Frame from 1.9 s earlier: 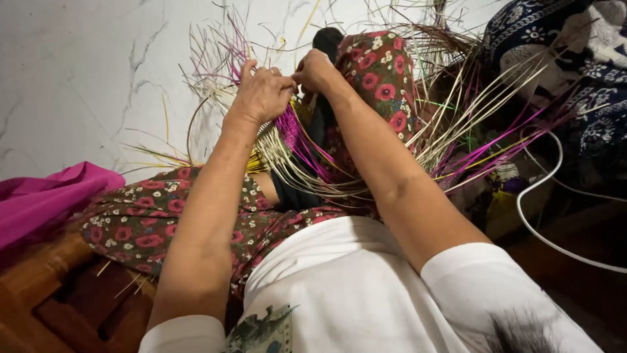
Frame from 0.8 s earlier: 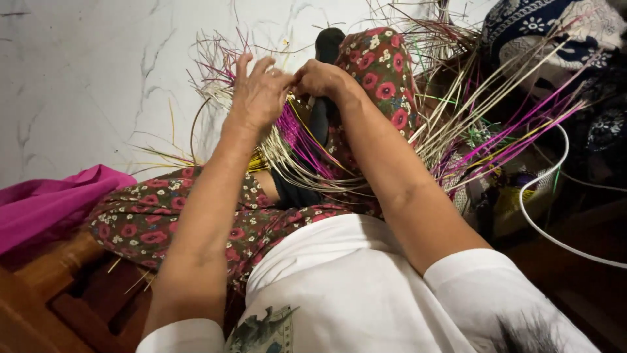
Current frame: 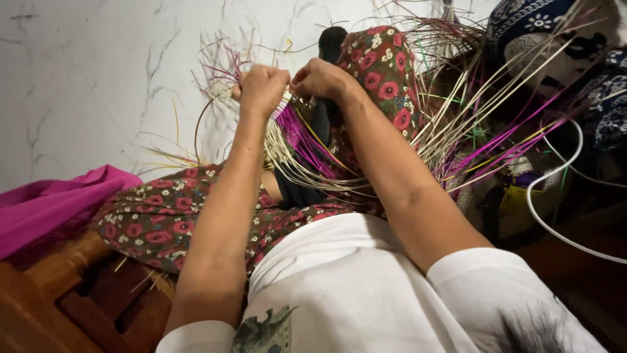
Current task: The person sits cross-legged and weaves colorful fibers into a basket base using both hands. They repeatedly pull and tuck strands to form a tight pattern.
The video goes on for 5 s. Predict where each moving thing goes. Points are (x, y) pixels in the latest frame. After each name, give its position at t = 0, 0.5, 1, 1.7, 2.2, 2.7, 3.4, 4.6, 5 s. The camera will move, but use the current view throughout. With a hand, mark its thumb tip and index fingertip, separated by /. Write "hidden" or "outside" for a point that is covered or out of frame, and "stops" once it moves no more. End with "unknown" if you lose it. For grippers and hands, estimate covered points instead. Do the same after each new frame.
left hand: (284, 82)/(283, 96) (310, 61)/(285, 90) (287, 75)/(275, 76) (311, 67)/(284, 96) (290, 85)/(275, 88) (308, 25)/(321, 16) (283, 76)/(271, 92) (279, 73)/(268, 78) (224, 61)/(241, 65)
right hand: (297, 92)/(294, 96) (301, 78)/(310, 81) (298, 91)/(296, 93) (291, 78)/(286, 74) (299, 92)/(295, 95) (296, 83)/(297, 89) (296, 86)/(302, 93) (306, 87)/(298, 92) (287, 90)/(285, 97)

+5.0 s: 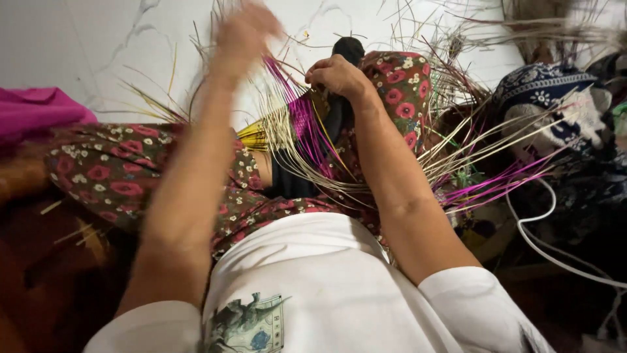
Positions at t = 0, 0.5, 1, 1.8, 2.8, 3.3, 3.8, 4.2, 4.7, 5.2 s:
single yellow fiber strand: hidden hidden (290, 98) (281, 97) (230, 83) (258, 91) (282, 99) (267, 91) (271, 98) (270, 96)
left hand: (265, 24)/(281, 34) (298, 67)/(291, 75) (270, 111)/(275, 130) (256, 117)/(255, 122) (157, 89)/(143, 90) unknown
right hand: (312, 77)/(306, 82) (311, 90)/(312, 90) (308, 87)/(307, 87) (306, 73)/(310, 77) (309, 75)/(314, 80) (312, 86)/(312, 84) (305, 79)/(308, 85) stops

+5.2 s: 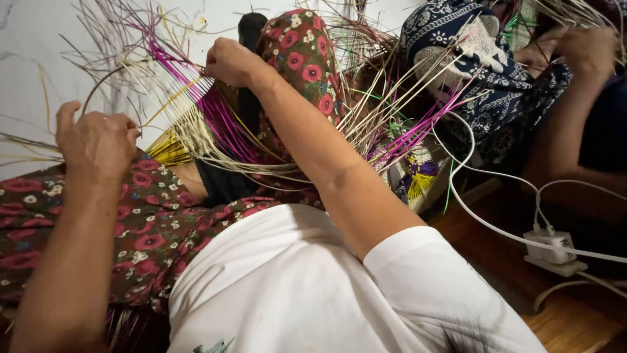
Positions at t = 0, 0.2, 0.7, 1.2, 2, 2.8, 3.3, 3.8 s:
woven basket piece with magenta, cream and yellow fibers: (204, 121) (204, 118) (217, 125) (206, 122) (213, 128) (209, 126) (193, 147) (204, 122)
single yellow fiber strand: (171, 100) (175, 95) (189, 109) (180, 114) (189, 113) (194, 104) hidden hidden
left hand: (133, 129)/(126, 133) (150, 129)/(133, 135) (56, 168)/(62, 172) outside outside (176, 122)/(174, 123) (169, 123)/(174, 119) (176, 119)/(176, 130)
right hand: (204, 68)/(209, 74) (206, 68)/(213, 78) (217, 74)/(214, 69) (204, 71)/(213, 74) (208, 77)/(215, 77) (229, 89)/(226, 85) (192, 141)/(174, 136) outside

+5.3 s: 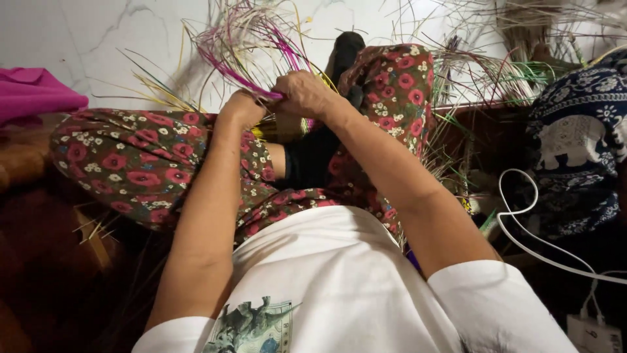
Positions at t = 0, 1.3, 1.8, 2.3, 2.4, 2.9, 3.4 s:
left hand: (262, 111)/(265, 108) (255, 108)/(256, 112) (262, 103)/(260, 106) (284, 93)/(280, 94) (284, 97)/(278, 101) (262, 104)/(262, 103) (258, 100)/(255, 103)
right hand: (275, 106)/(282, 100) (279, 95)/(285, 100) (267, 81)/(273, 86) (292, 94)/(298, 86) (283, 88)/(289, 81) (280, 110)/(289, 102) (271, 98)/(278, 92)

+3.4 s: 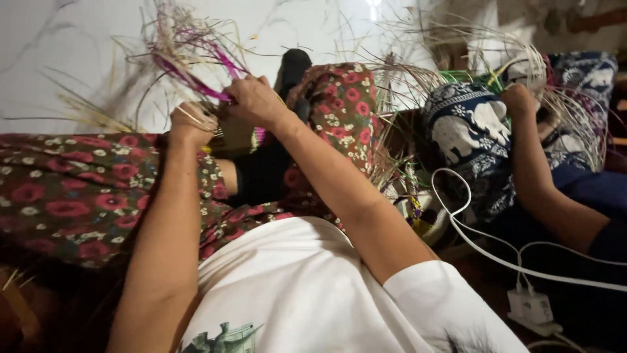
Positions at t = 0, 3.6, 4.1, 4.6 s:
woven basket piece with magenta, cream and yellow fibers: (238, 130) (254, 128) stops
left hand: (213, 114)/(209, 118) (234, 108)/(234, 116) (208, 95)/(232, 87) (206, 93)/(235, 82)
right hand: (226, 111)/(234, 104) (256, 96)/(262, 99) (247, 78)/(247, 85) (246, 83)/(255, 92)

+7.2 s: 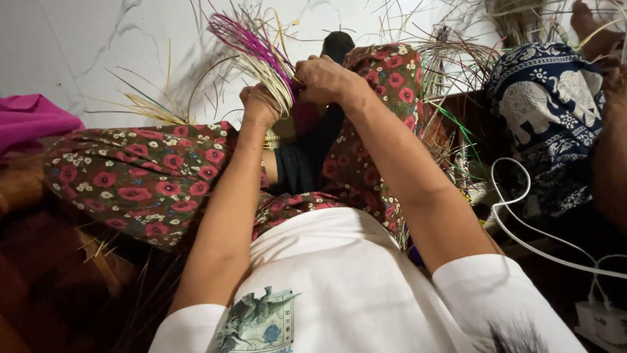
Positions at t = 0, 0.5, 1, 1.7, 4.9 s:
left hand: (264, 105)/(269, 107) (253, 91)/(260, 95) (262, 72)/(265, 69) (250, 84)/(249, 85) (261, 74)/(268, 82)
right hand: (308, 89)/(307, 90) (306, 82)/(310, 83) (303, 94)/(306, 93) (299, 86)/(310, 83) (292, 64)/(295, 69)

